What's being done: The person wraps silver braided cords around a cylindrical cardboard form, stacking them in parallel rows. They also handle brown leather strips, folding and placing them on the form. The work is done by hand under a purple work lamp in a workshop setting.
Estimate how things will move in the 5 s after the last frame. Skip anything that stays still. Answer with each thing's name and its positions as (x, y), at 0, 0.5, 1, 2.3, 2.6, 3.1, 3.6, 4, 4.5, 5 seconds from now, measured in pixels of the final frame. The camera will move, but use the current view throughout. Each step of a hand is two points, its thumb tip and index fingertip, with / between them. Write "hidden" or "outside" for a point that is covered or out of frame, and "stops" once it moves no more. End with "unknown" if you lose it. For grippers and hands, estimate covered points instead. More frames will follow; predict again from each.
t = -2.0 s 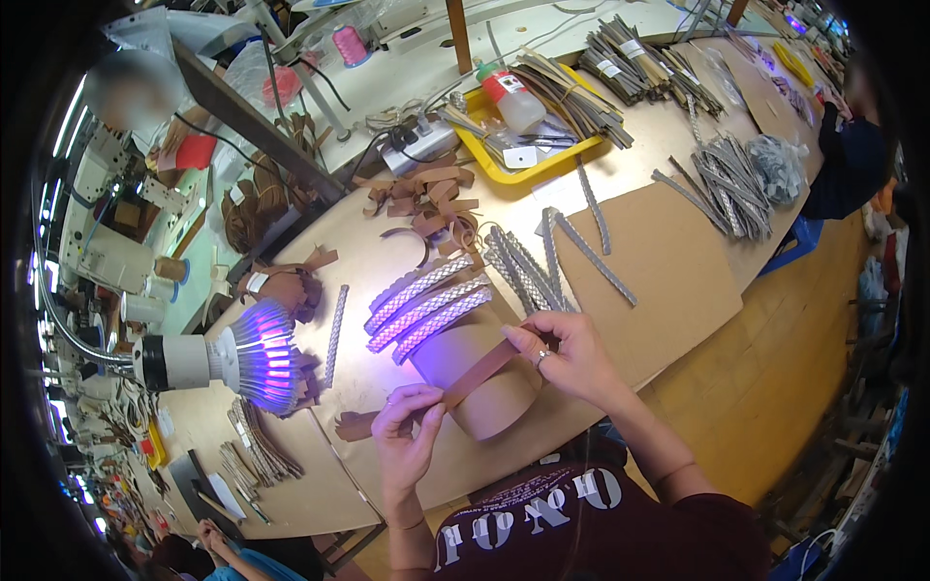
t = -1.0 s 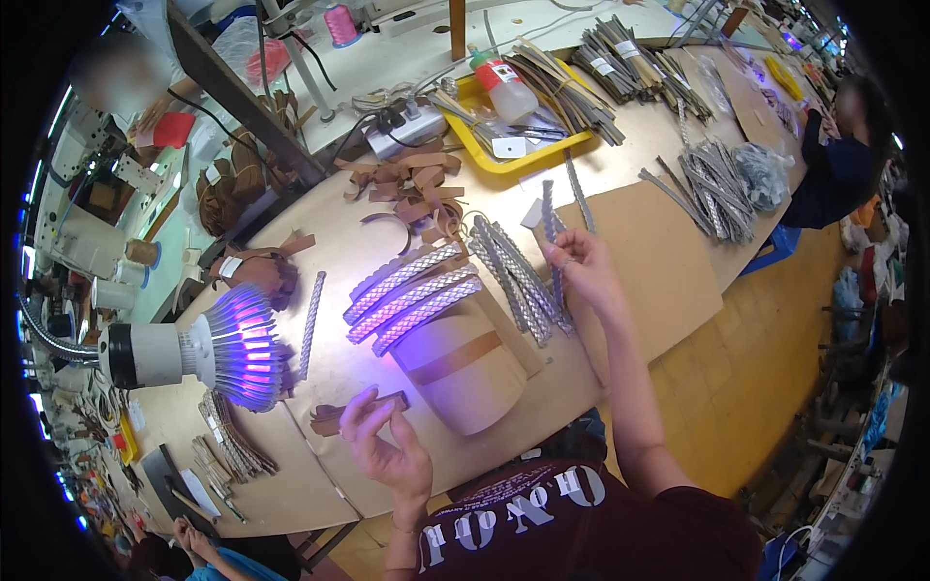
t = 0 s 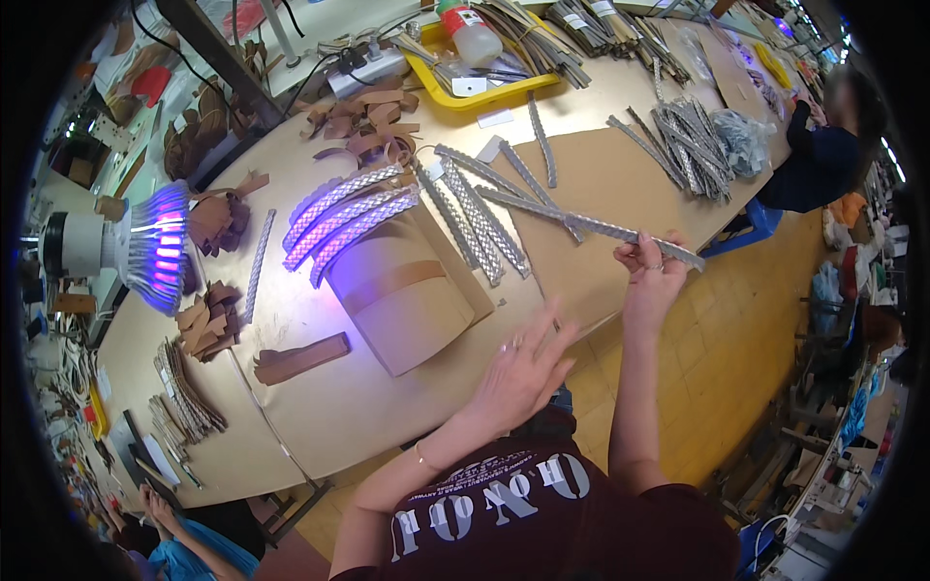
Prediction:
silver braided cord: (632, 237) (548, 319) (444, 368) (442, 370) (443, 368) (445, 369) (446, 371) (444, 369) (434, 371) (405, 423)
left hand: (560, 374)/(565, 332) (508, 345)/(502, 321) (412, 415)/(385, 397) (512, 400)/(498, 361) (512, 398)/(496, 363) (520, 409)/(479, 359) (512, 402)/(484, 356) (510, 401)/(487, 356) (429, 428)/(380, 402) (421, 427)/(403, 406)
right hand: (637, 242)/(654, 237) (567, 305)/(578, 292) (513, 337)/(515, 330) (506, 355)/(508, 347) (497, 369)/(505, 366) (510, 341)/(519, 342) (511, 344)/(519, 341) (530, 363)/(502, 342) (501, 363)/(487, 340) (446, 451)/(447, 429)

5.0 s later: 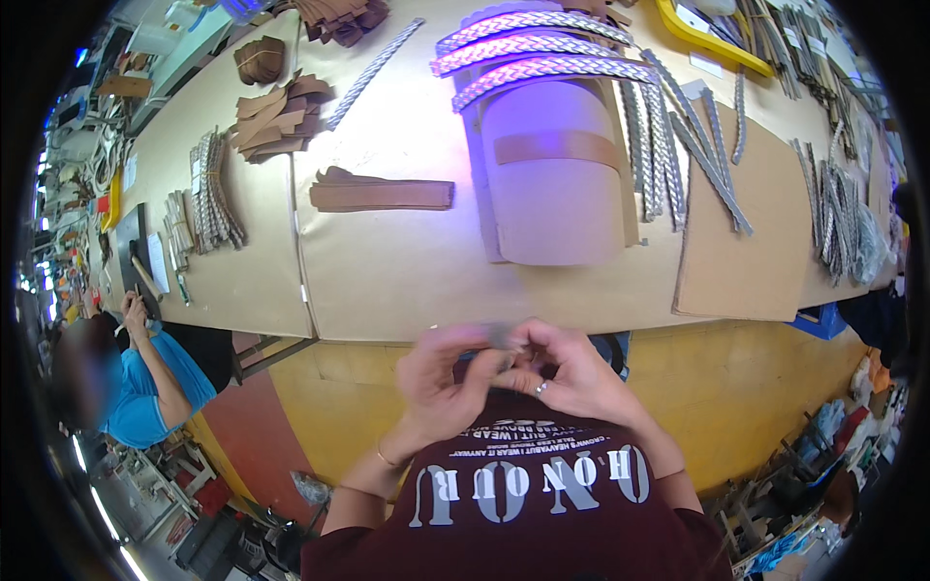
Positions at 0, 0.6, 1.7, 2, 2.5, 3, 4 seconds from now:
silver braided cord: (497, 337) (592, 317) (638, 223) (621, 179) (560, 11) (580, 65) (578, 161)
left hand: (498, 344)/(490, 310) (562, 328)/(582, 312) (613, 258)/(614, 241) (503, 141)/(495, 97) (421, 99)/(425, 66) (482, 114)/(470, 75) (570, 243)/(536, 184)
right hand: (504, 382)/(514, 355) (634, 318)/(635, 301) (650, 251)/(631, 236) (586, 122)/(583, 144) outside (678, 22)/outside (563, 159)/(600, 172)

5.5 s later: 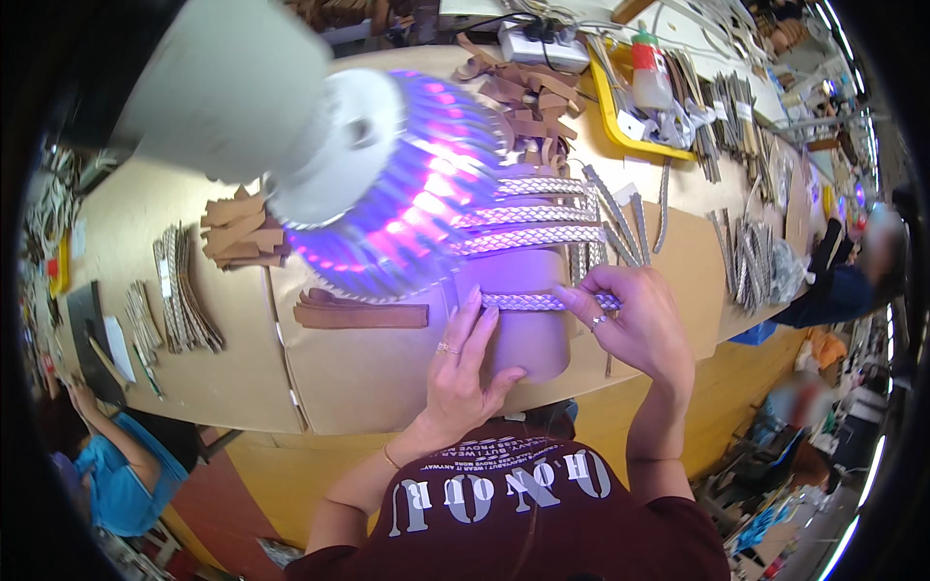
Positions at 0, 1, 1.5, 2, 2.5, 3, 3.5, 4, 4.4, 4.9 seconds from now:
silver braided cord: (549, 302) (519, 296) (517, 294) (503, 297) (490, 299) (479, 303) (536, 295) (523, 208) (511, 200) (511, 200)
left hand: (528, 368)/(491, 307) (526, 380)/(508, 306) (525, 384)/(512, 307) (522, 386)/(508, 309) (513, 390)/(499, 312) (510, 391)/(499, 315) (530, 384)/(522, 313) (452, 362)/(442, 345) (421, 326)/(416, 315) (419, 327)/(420, 315)
right hand: (561, 297)/(591, 300) (570, 288)/(581, 288) (587, 290)/(602, 272) (563, 289)/(585, 278) (548, 284)/(571, 277) (537, 279)/(549, 289) (630, 272)/(591, 267) (611, 197)/(610, 179) (590, 275)/(605, 257) (474, 390)/(467, 374)

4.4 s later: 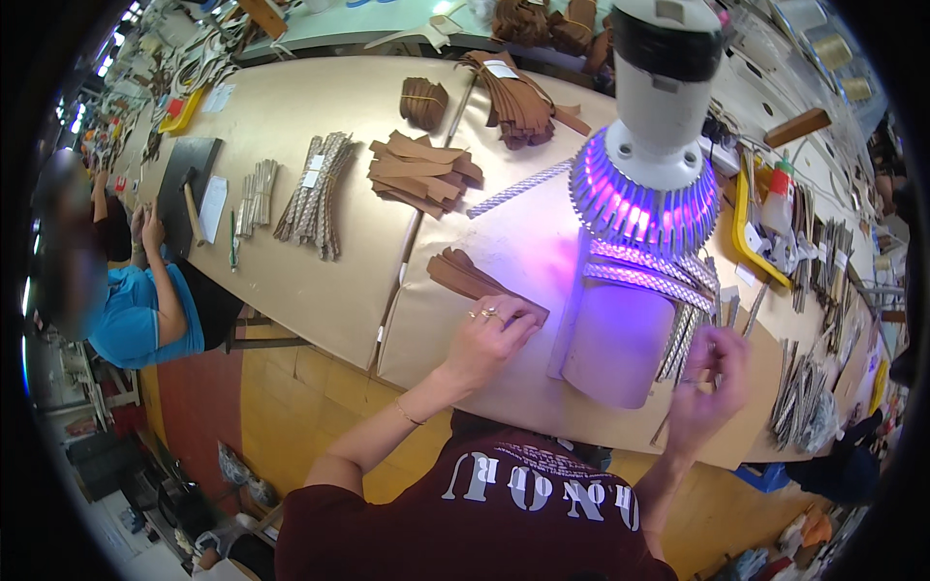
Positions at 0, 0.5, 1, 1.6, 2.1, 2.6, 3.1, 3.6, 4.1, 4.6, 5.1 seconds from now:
brown leather strip: hidden hidden (493, 297) (532, 368) (615, 361) (603, 336) (628, 341) stops
silver braided cord: hidden hidden hidden (723, 362) (723, 362) (723, 362) (712, 341) (737, 340) (795, 410) (730, 340) (690, 280)
silver braided cord: hidden hidden hidden hidden hidden hidden hidden (693, 318) (713, 354) (724, 331) (724, 331)
left hand: (528, 327)/(530, 316) (525, 328)/(533, 318) (464, 283)/(467, 274) (508, 373)/(489, 335) (570, 361)/(582, 349) (565, 319)/(567, 298) (566, 329)/(579, 320) (673, 382)/(698, 312) (716, 382)/(727, 354) (713, 331)/(718, 301) (588, 229)/(599, 224)
right hand: (692, 337)/(709, 326) (556, 397)/(557, 381) (530, 374)/(536, 353) (520, 385)/(525, 359) (662, 365)/(654, 359) (691, 341)/(695, 342) (703, 355)/(703, 348) (731, 385)/(732, 375) (773, 456)/(778, 440) (724, 396)/(734, 367) (684, 330)/(707, 283)

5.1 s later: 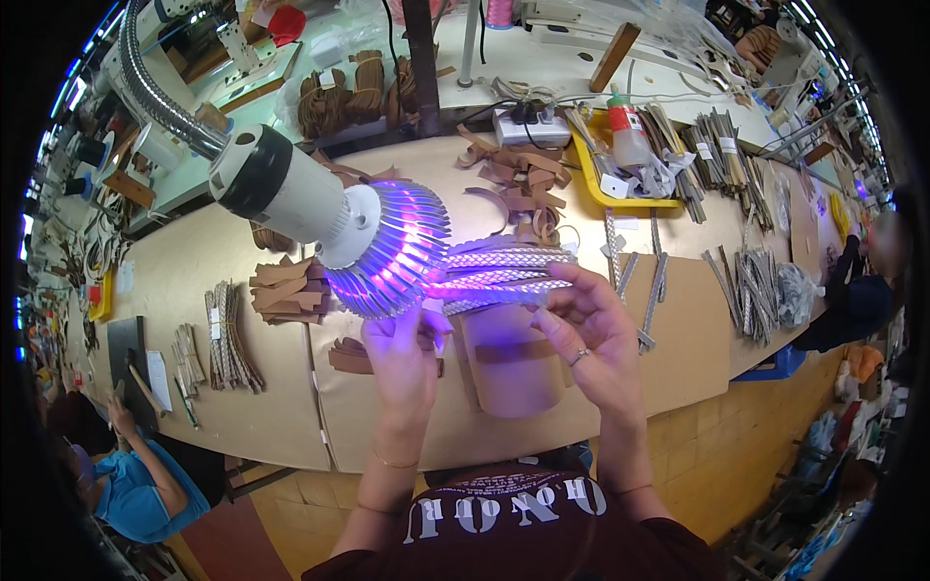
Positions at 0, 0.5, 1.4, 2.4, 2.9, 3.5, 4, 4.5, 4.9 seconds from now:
silver braided cord: (497, 288) (524, 291) (401, 326) (510, 354) (510, 355) (516, 354) (530, 350) stops
left hand: (407, 286)/(421, 274) (462, 298)/(480, 325) (384, 367)/(389, 360) (534, 408)/(504, 362) (533, 409)/(507, 364) (541, 414)/(507, 357) (528, 410)/(495, 359) (522, 414)/(502, 368) (514, 418)/(494, 372)
right hand: (542, 324)/(547, 269) (599, 286)/(595, 287) (464, 283)/(456, 272) (518, 352)/(532, 319) (518, 350)/(533, 318) (521, 348)/(533, 324) (540, 347)/(573, 344) (536, 344)/(567, 345) (530, 353)/(556, 352)

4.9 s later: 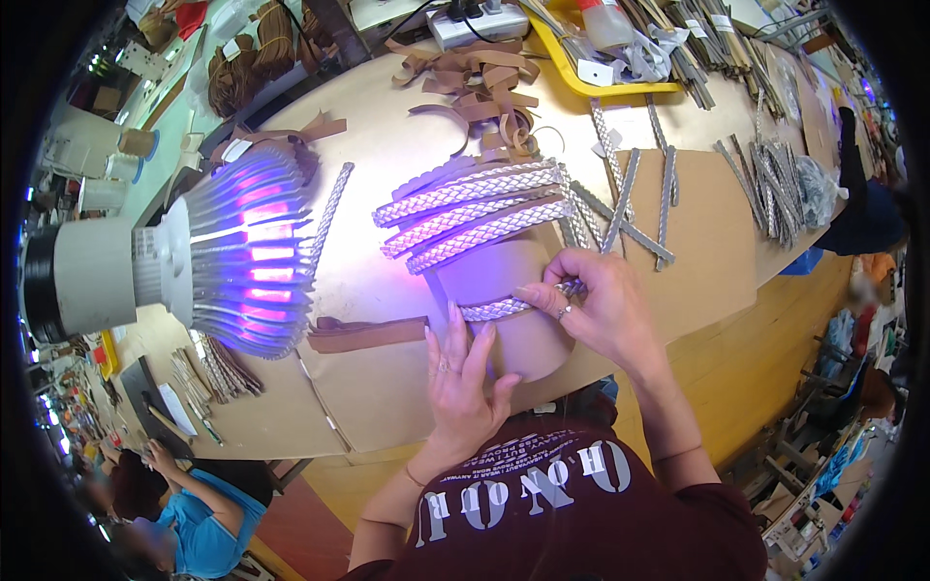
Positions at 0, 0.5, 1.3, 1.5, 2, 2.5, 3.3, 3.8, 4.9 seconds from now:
brown leather strip: (515, 299) (515, 299) (515, 299) (515, 299) hidden hidden (501, 344) (479, 204) (503, 315)
silver braided cord: (519, 302) (497, 313) (520, 309) (524, 302) (521, 302) (506, 312) (482, 341) (467, 194) (487, 321)
left hand: (520, 372)/(486, 325) (500, 377)/(462, 338) (546, 380)/(501, 316) (550, 382)/(502, 316) (547, 385)/(499, 320) (536, 384)/(492, 326) (539, 395)/(476, 381) (530, 277)/(456, 189) (540, 378)/(525, 343)
right hand: (524, 297)/(556, 288) (528, 291)/(541, 272) (552, 309)/(575, 266) (565, 279)/(594, 253) (556, 281)/(587, 262) (541, 289)/(567, 274) (568, 283)/(575, 259) (552, 176)/(568, 168) (552, 313)/(549, 324)

